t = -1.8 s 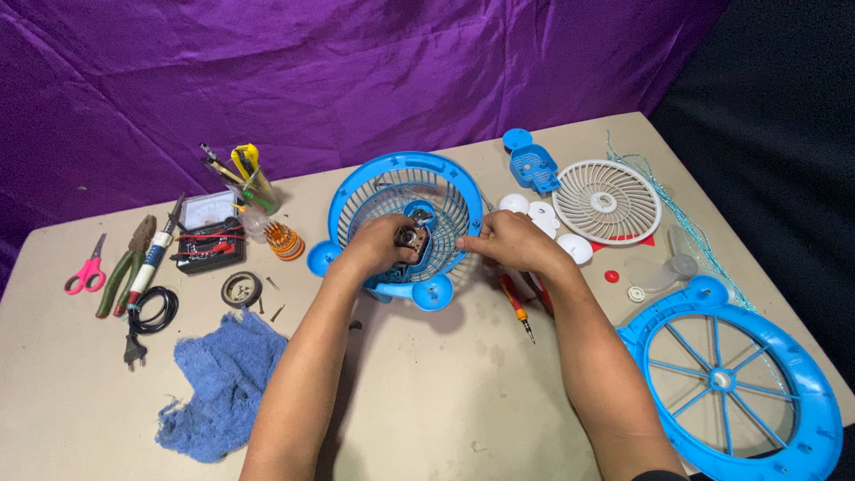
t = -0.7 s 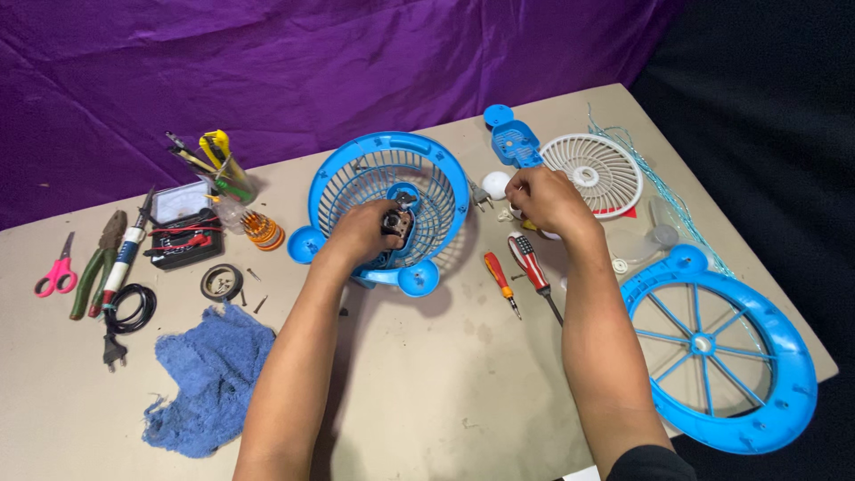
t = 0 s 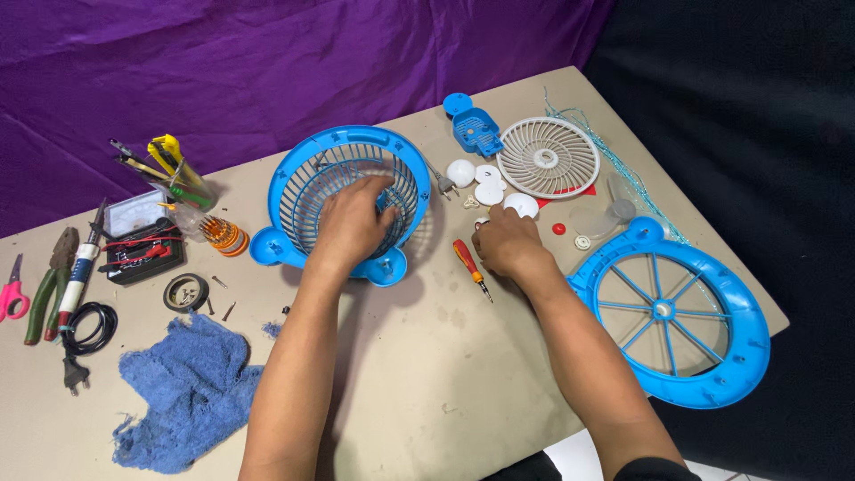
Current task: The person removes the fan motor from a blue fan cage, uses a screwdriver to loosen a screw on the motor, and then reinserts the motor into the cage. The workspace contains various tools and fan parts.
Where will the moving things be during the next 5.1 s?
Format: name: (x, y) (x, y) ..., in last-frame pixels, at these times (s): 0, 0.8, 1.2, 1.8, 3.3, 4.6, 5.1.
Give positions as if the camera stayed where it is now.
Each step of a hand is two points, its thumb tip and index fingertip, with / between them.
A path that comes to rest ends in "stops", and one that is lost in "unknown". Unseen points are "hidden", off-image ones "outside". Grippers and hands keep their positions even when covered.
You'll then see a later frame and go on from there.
flag-pattern screwdriver: hidden hidden hidden hidden hidden (478, 192) (360, 163)
left hand: (396, 212)/(392, 179) (353, 225)/(346, 193) (359, 251)/(350, 201) (359, 252)/(348, 205) (362, 251)/(351, 206) (365, 252)/(358, 206) (359, 253)/(352, 211)
right hand: (488, 257)/(477, 252) (382, 194)/(379, 183) (370, 209)/(364, 200) (373, 208)/(373, 211) (392, 167)/(388, 161) (490, 147)/(494, 137) (367, 130)/(375, 112)

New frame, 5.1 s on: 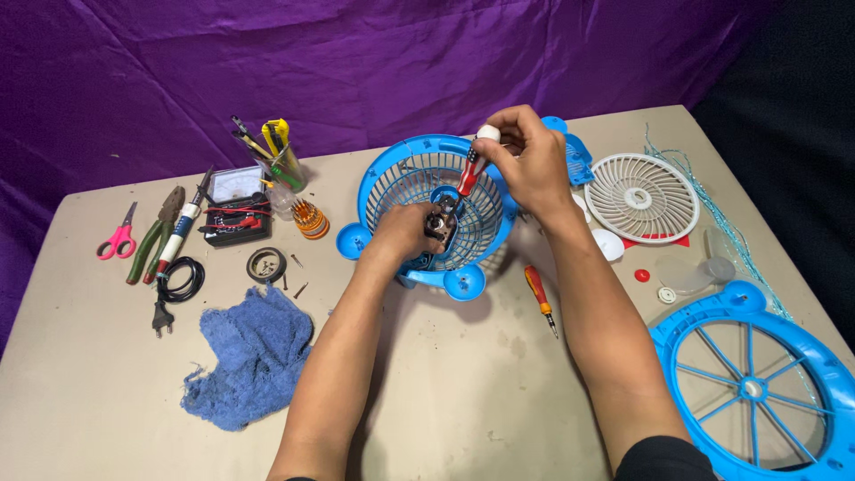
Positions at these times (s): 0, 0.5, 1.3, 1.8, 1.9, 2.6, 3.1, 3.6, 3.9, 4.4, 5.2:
flag-pattern screwdriver: (472, 170) (471, 168) (468, 167) (521, 143) (537, 141) (574, 234) (549, 258) (536, 255) (527, 254) stops
left hand: (438, 256)/(437, 214) (438, 256)/(437, 214) (438, 255)/(437, 213) (447, 219)/(451, 214) (446, 225)/(451, 217) (447, 222)/(448, 220) (419, 217)/(415, 214) (390, 233)/(382, 232) (368, 236)/(365, 236) (302, 244)/(301, 236) (362, 232)/(366, 220)
right hand: (480, 140)/(491, 124) (475, 137)/(488, 121) (473, 141)/(481, 120) (549, 106)/(561, 93) (572, 101)/(585, 90) (556, 185)/(566, 182) (523, 219)/(534, 214) (457, 211)/(456, 199) (377, 248)/(374, 230) (341, 277)/(334, 275) (417, 204)/(417, 205)

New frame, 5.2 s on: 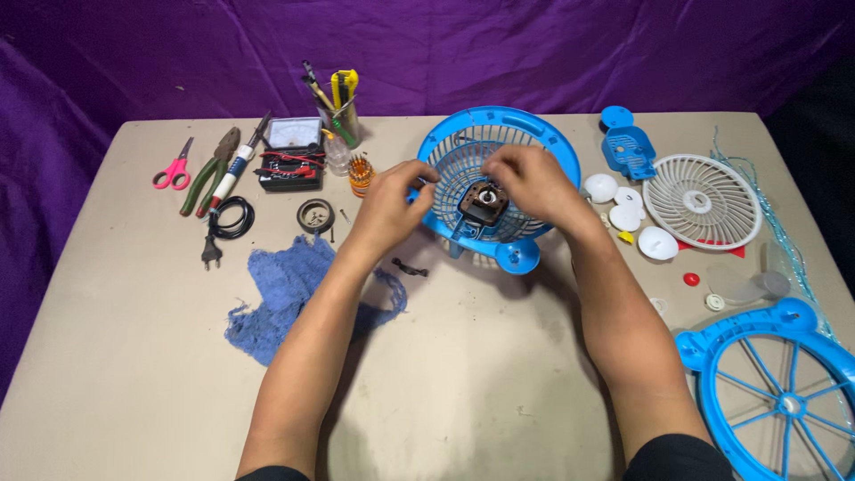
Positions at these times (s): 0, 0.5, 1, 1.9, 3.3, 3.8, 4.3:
rusty fan motor block: (484, 202) (502, 200) (505, 195) (499, 194) (487, 193) stops
left hand: (430, 188)/(435, 177) (498, 221)/(494, 183) (498, 216)/(498, 190) (498, 213)/(494, 179) (470, 189)/(476, 178) (463, 183)/(475, 171) (468, 186)/(476, 178)
right hand: (487, 169)/(485, 170) (517, 177)/(510, 174) (515, 188)/(500, 181) (512, 191)/(511, 190) (487, 221)/(510, 189) (479, 220)/(493, 180) (482, 220)/(492, 185)

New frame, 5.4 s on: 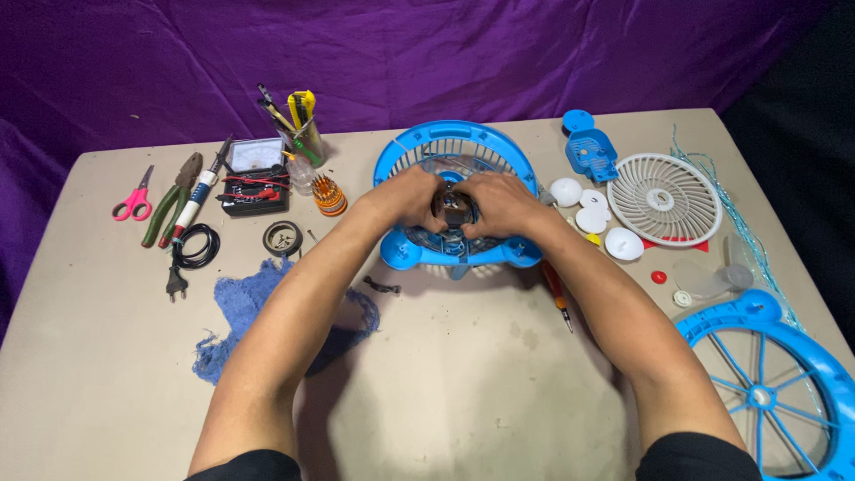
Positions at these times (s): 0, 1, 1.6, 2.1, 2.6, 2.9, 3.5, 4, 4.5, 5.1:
rusty fan motor block: (454, 207) (446, 189) (442, 180) (442, 177) (441, 177) (439, 175) (437, 172) (433, 161) stops
metal rotor with shaft: hidden (489, 176) (460, 200) (455, 209) (470, 179) (455, 208) (462, 197) (452, 204) hidden hidden
left hand: (435, 229)/(433, 203) (448, 219)/(444, 172) (450, 206)/(433, 161) (452, 204)/(434, 160) (450, 202)/(433, 160) (451, 201)/(430, 158) (450, 195)/(428, 154) (451, 184)/(427, 148) (447, 182)/(423, 146) (443, 174)/(428, 152)
right hand: (468, 234)/(456, 194) (476, 205)/(473, 164) (455, 222)/(454, 197) (458, 210)/(454, 199) (462, 194)/(465, 187) (460, 206)/(456, 191) (459, 209)/(459, 198) (458, 221)/(461, 214) (457, 212)/(461, 211) (458, 242)/(462, 238)

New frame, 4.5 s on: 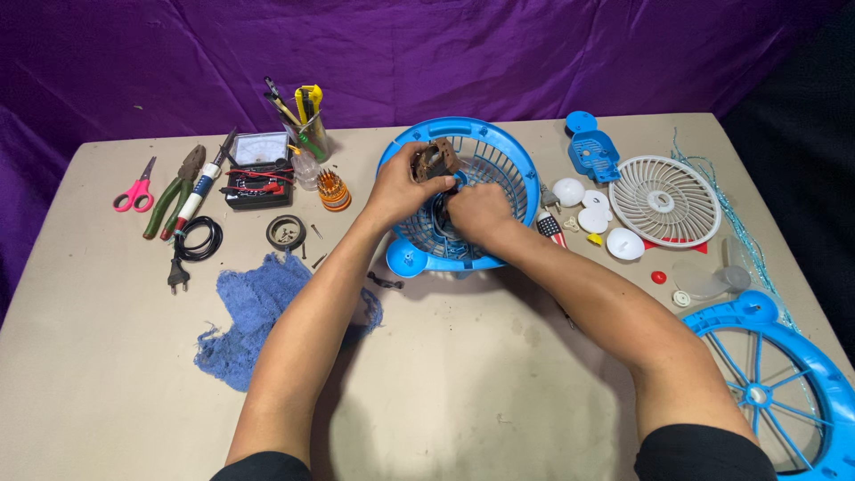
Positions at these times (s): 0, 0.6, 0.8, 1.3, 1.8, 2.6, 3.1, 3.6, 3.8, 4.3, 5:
rusty fan motor block: (434, 162) (436, 160) (444, 164) (435, 159) (436, 153) (444, 170) (443, 170) (446, 172) (443, 169) (447, 171) (452, 178)
metal rotor with shaft: hidden hidden hidden hidden hidden (493, 169) (495, 170) (502, 169) (510, 173) (511, 180) (524, 171)
left hand: (452, 183)/(428, 146) (448, 175)/(433, 153) (454, 172)/(441, 153) (438, 155)/(444, 150) (418, 135)/(448, 160) (433, 140)/(454, 182) (462, 195)/(451, 197) (462, 191)/(462, 193) (459, 186)/(454, 189) (463, 193)/(456, 199) (459, 205)/(464, 178)
right hand: (460, 213)/(463, 212) (461, 242)/(465, 239) (459, 208)/(472, 193) (452, 189)/(464, 191) (461, 171)/(464, 182) (468, 183)/(474, 179) (469, 184)/(473, 179) (474, 170)/(475, 164) (487, 176)/(477, 166) (490, 189)/(481, 175) (532, 140)/(518, 145)

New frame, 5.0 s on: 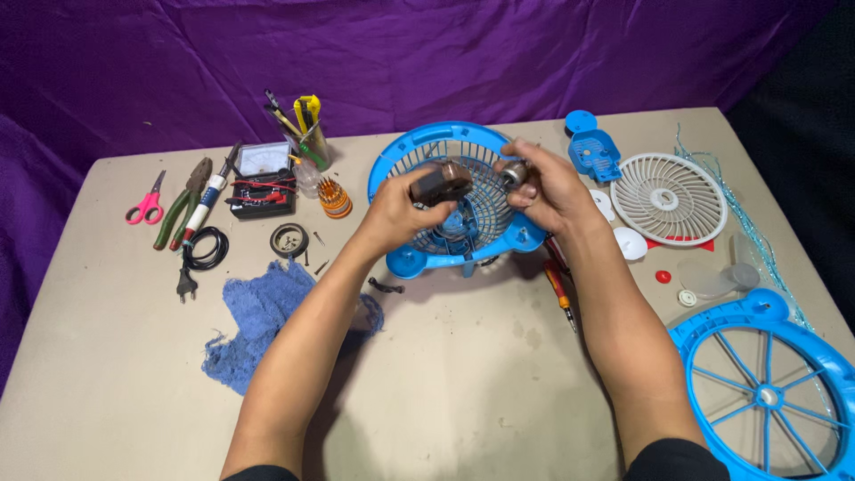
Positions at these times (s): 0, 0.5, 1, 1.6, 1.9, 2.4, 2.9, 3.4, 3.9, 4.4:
rusty fan motor block: (441, 183) (454, 213) (449, 221) (445, 206) (442, 200) (442, 191) (445, 189) (451, 180) (462, 172) (457, 177)
metal rotor with shaft: (513, 174) (484, 170) (456, 187) (445, 182) (447, 178) (450, 172) (456, 171) (462, 165) stops
metal bearing bracket: hidden hidden hidden hidden hidden hidden hidden (418, 184) (436, 179) (435, 179)
left hand: (449, 209)/(453, 182) (443, 232)/(459, 181) (450, 229)/(433, 188) (446, 209)/(430, 177) (446, 203)/(428, 170) (450, 194)/(432, 165) (446, 192)/(434, 158) (434, 185)/(427, 156) (441, 189)/(438, 166) (444, 192)/(434, 168)
right hand: (520, 143)/(507, 148) (481, 179)/(476, 161) (452, 195)/(445, 180) (447, 195)/(438, 165) (447, 189)/(440, 159) (451, 181)/(447, 152) (459, 178)/(445, 160) (475, 172)/(458, 151) (483, 165)/(463, 144) (478, 163)/(456, 152)

